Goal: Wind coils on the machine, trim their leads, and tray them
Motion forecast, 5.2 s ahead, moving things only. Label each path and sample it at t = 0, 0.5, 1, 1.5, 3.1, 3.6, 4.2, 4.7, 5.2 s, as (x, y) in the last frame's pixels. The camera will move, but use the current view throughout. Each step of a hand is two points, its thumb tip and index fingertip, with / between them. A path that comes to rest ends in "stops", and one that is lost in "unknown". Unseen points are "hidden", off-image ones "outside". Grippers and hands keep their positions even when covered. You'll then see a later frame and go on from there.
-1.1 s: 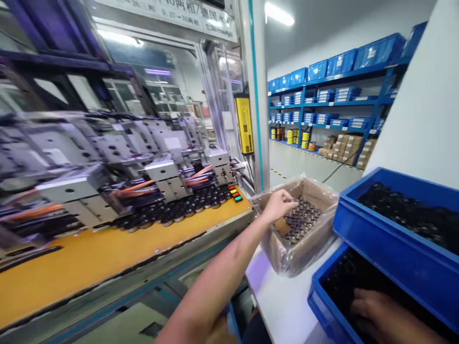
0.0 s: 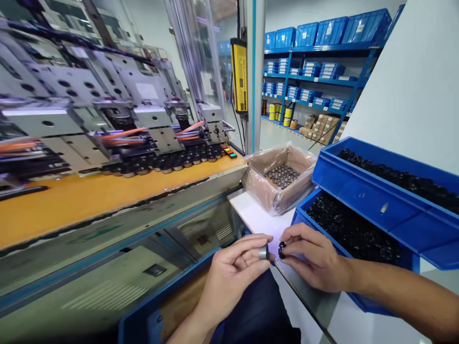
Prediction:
silver steel stator ring: (263, 252) (274, 260) (273, 259) (272, 260) (251, 259) (251, 252) (256, 256) (269, 260) (268, 268)
black plastic insulator cap: (282, 249) (282, 260) (280, 259) (279, 260) (255, 260) (247, 254) (252, 256) (265, 260) (264, 267)
black plastic insulator cap: hidden hidden hidden hidden hidden hidden (276, 257) (277, 260) (276, 268)
left hand: (272, 264)/(268, 243) (283, 273)/(281, 245) (281, 273)/(280, 247) (281, 273)/(279, 245) (271, 271)/(260, 249) (254, 289)/(265, 241) (266, 269)/(265, 246) (279, 275)/(276, 249) (278, 286)/(275, 255)

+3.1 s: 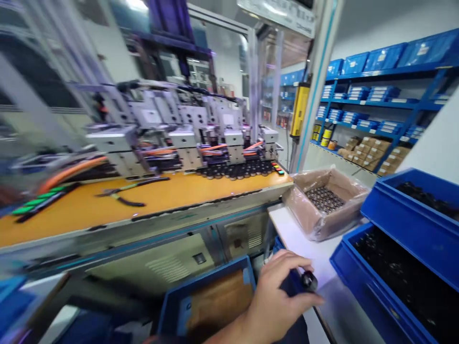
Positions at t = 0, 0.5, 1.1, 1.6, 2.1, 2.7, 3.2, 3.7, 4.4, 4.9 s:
silver steel stator ring: (308, 281) (303, 273) (310, 280) (324, 289) (324, 297) (334, 302) (333, 295) (333, 291) (238, 187) hidden
black plastic insulator cap: (312, 284) (300, 273) (306, 278) (320, 287) (320, 295) hidden hidden hidden hidden hidden
black plastic insulator cap: hidden hidden (338, 288) (338, 293) (336, 301) (337, 297) (334, 289) (332, 284) (238, 184) hidden
left hand: (329, 302)/(317, 273) (314, 314)/(315, 266) (321, 298)/(319, 272) (334, 310)/(334, 280) (334, 323)/(333, 285) (341, 321)/(334, 287) (333, 305)/(330, 279) (323, 294)/(328, 274) (244, 191)/(241, 190) (237, 202)/(234, 196)

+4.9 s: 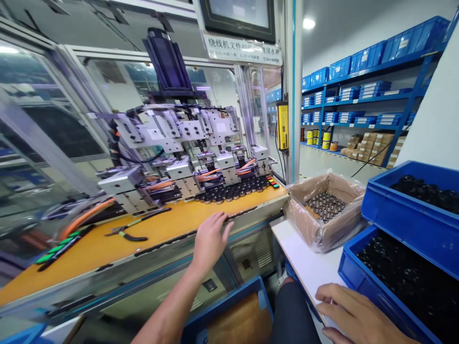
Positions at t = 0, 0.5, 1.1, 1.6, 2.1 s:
black-handled wire cutters: (131, 229) (131, 229) (131, 229) (131, 229) (60, 216)
left hand: (231, 223)/(229, 217) (135, 270)/(112, 258) (110, 275)/(66, 271) unknown
right hand: (330, 318)/(319, 319) (318, 323)/(307, 305) (139, 281)/(147, 248) (119, 245)/(130, 223) (71, 223)/(59, 204)

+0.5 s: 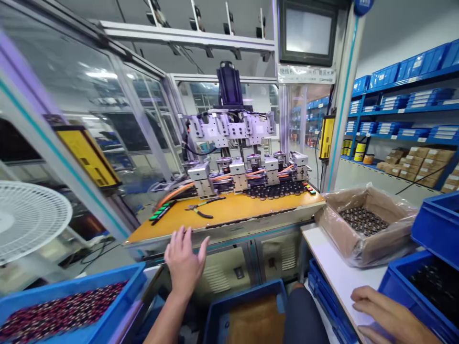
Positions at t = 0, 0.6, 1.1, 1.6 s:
black-handled wire cutters: (201, 207) (201, 207) (201, 207) (174, 189)
left hand: (208, 238)/(195, 225) (189, 238)/(171, 228) unknown
right hand: (361, 325)/(350, 306) (219, 245)/(223, 223) (196, 218)/(200, 204) (183, 195)/(176, 182)

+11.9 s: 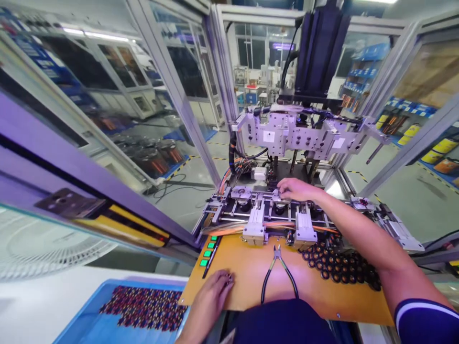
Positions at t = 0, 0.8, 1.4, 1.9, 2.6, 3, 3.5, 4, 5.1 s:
copper-wound stator coil: (229, 278) (239, 268) stops
copper-wound stator coil: (278, 194) (246, 262) stops
copper-wound stator coil: hidden (322, 199) (325, 198) (334, 195) (235, 278) (239, 276) (244, 274) stops
copper-wound stator coil: (361, 203) (361, 203) (367, 203) (322, 231) (248, 277) (249, 272) (250, 267) stops
steel stator core with black insulators: hidden hidden hidden hidden hidden hidden (315, 261) (277, 295) (240, 191)
left hand: (233, 284)/(233, 283) (241, 261)/(244, 247) (325, 205)/(326, 198) (334, 202)/(332, 197) (236, 286)/(237, 284) (256, 272)/(255, 259) (248, 290)/(244, 267) (282, 305)/(285, 283) (236, 275)/(226, 258)
right hand: (278, 196)/(279, 196) (330, 256)/(321, 249) (359, 205)/(358, 199) unknown

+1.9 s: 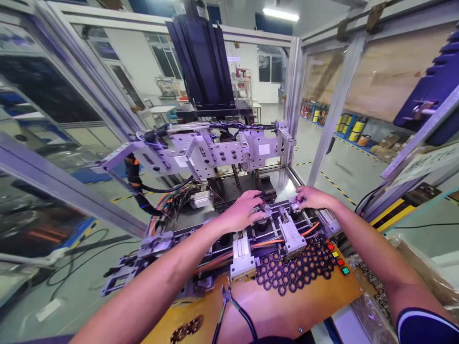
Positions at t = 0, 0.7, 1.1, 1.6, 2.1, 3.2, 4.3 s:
copper-wound stator coil: (263, 207) outside outside outside stops
copper-wound stator coil: (262, 249) outside outside (182, 342) stops
steel stator core with black insulators: hidden hidden hidden (268, 282) outside (152, 243) (154, 244)
left hand: (264, 215)/(263, 209) outside (196, 340)/(193, 322) outside outside outside outside/(121, 335)

